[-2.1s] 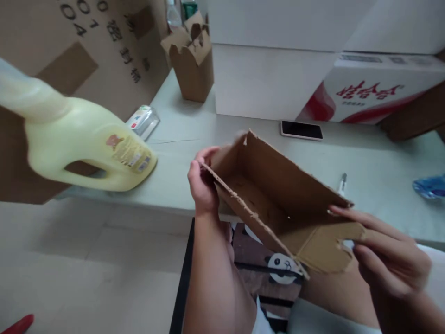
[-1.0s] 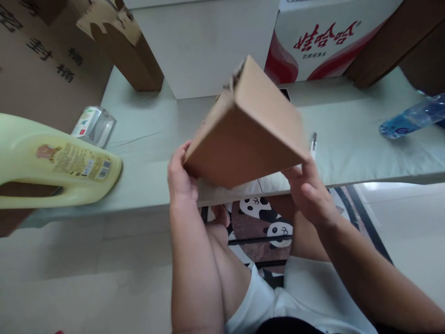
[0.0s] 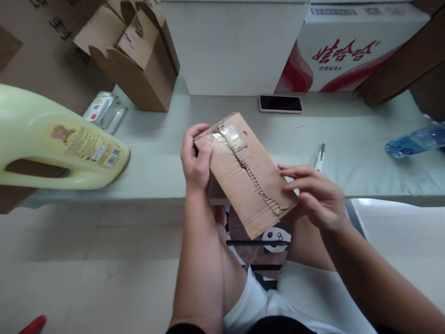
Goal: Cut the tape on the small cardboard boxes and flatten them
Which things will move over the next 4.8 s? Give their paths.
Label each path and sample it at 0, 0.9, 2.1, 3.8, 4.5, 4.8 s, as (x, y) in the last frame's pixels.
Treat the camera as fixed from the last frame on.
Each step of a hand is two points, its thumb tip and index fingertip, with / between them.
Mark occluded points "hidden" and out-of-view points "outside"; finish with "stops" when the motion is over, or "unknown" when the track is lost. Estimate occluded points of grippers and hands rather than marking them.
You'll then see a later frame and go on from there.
small brown cardboard box: (247, 173) (252, 175) (245, 176) (287, 172) (306, 139) (305, 136)
white utility knife: (320, 158) (291, 159) (256, 170) (346, 149) stops
left hand: (209, 140)/(205, 127) (223, 143)/(220, 139) (225, 140)/(222, 141) unknown
right hand: (294, 190)/(284, 190) (273, 185)/(274, 165) (252, 175)/(244, 162) (346, 176)/(315, 186) (316, 179)/(318, 168) (316, 173)/(314, 166)

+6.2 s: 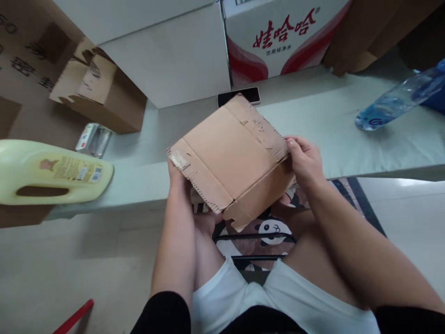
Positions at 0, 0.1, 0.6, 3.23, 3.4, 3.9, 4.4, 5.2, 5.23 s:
small brown cardboard box: (233, 160) (227, 156) (229, 138) outside (350, 34) stops
small brown cardboard box: (103, 93) (103, 93) (103, 93) (103, 93) (103, 93) (111, 102) (149, 118) (227, 152) (228, 152)
left hand: (171, 146)/(192, 141) (167, 144)/(186, 139) (145, 142)/(170, 132) (131, 148)/(141, 145) (123, 155)/(127, 151) (101, 168)/(105, 165) (80, 184)/(88, 174) (150, 143)/(177, 143) (152, 143)/(178, 144)
right hand: (286, 141)/(283, 147) (289, 139)/(287, 136) (272, 144)/(280, 149) (271, 50)/(266, 48) (203, 86)/(196, 87) (102, 125)/(93, 123) unknown

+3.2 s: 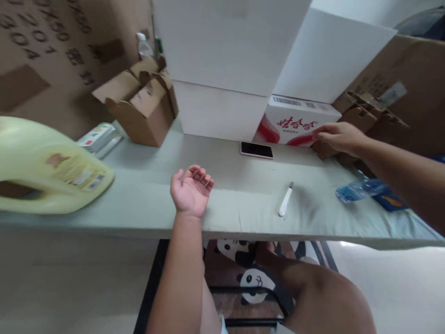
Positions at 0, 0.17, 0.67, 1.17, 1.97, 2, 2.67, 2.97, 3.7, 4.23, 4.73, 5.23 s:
small brown cardboard box: (351, 128) (337, 141) stops
small brown cardboard box: (139, 109) (139, 109) (144, 114) (180, 140) (250, 191) (250, 192) (252, 200) (232, 180) (249, 188) (237, 205) stops
white utility knife: (286, 200) (286, 200) (286, 200) (286, 200) (286, 200) (286, 200) (286, 200) (286, 200) (286, 200) (290, 196) (333, 206) (324, 249)
left hand: (182, 169)/(194, 169) (169, 173)/(180, 172) (136, 179)/(148, 179) (107, 193)/(119, 183) (225, 175)/(231, 177) (226, 175)/(232, 178) (234, 179)/(239, 176) (209, 172)/(213, 167) (237, 180)/(234, 178) (236, 180)/(232, 171) stops
right hand: (302, 136)/(300, 134) (250, 138)/(244, 137) (140, 135)/(130, 130) unknown

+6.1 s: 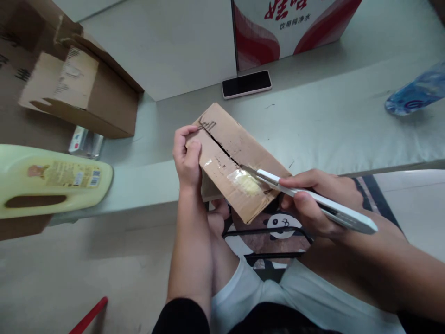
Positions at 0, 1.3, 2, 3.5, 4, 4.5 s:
small brown cardboard box: (236, 164) (235, 164) (236, 167) (229, 173) (230, 174) (228, 170)
white utility knife: (313, 199) (308, 193) (327, 195) (326, 220) (321, 241) (322, 256)
left hand: (198, 138)/(196, 131) (196, 136)/(197, 132) (196, 139)/(197, 133) (171, 136)/(182, 139) (167, 132)/(183, 136) (157, 137)/(181, 136)
right hand: (284, 190)/(277, 188) (283, 185)/(276, 187) (304, 185)/(289, 192) (304, 229)/(286, 206) (284, 245)/(279, 229) (288, 250)/(275, 248)

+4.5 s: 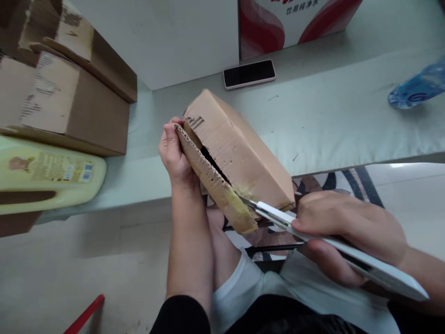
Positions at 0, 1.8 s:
white utility knife: (334, 246) (292, 143)
smartphone in a pale case: (249, 74) (240, 76)
right hand: (304, 241)/(293, 239) (250, 94)/(247, 65)

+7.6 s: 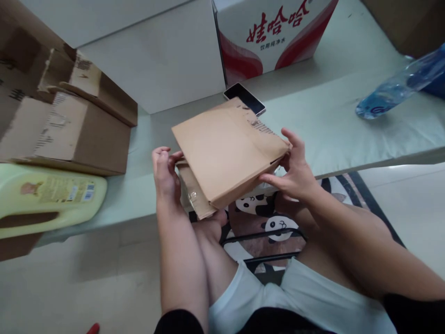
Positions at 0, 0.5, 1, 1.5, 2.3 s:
small brown cardboard box: (229, 156) (219, 139) (222, 153) (210, 150) (284, 56)
left hand: (163, 150)/(166, 151) (171, 153)/(192, 153) (163, 151)/(177, 150) unknown
right hand: (258, 178)/(278, 128) (264, 164)/(268, 136) (272, 156)/(270, 140) (274, 150)/(280, 128) (321, 123)/(343, 120)

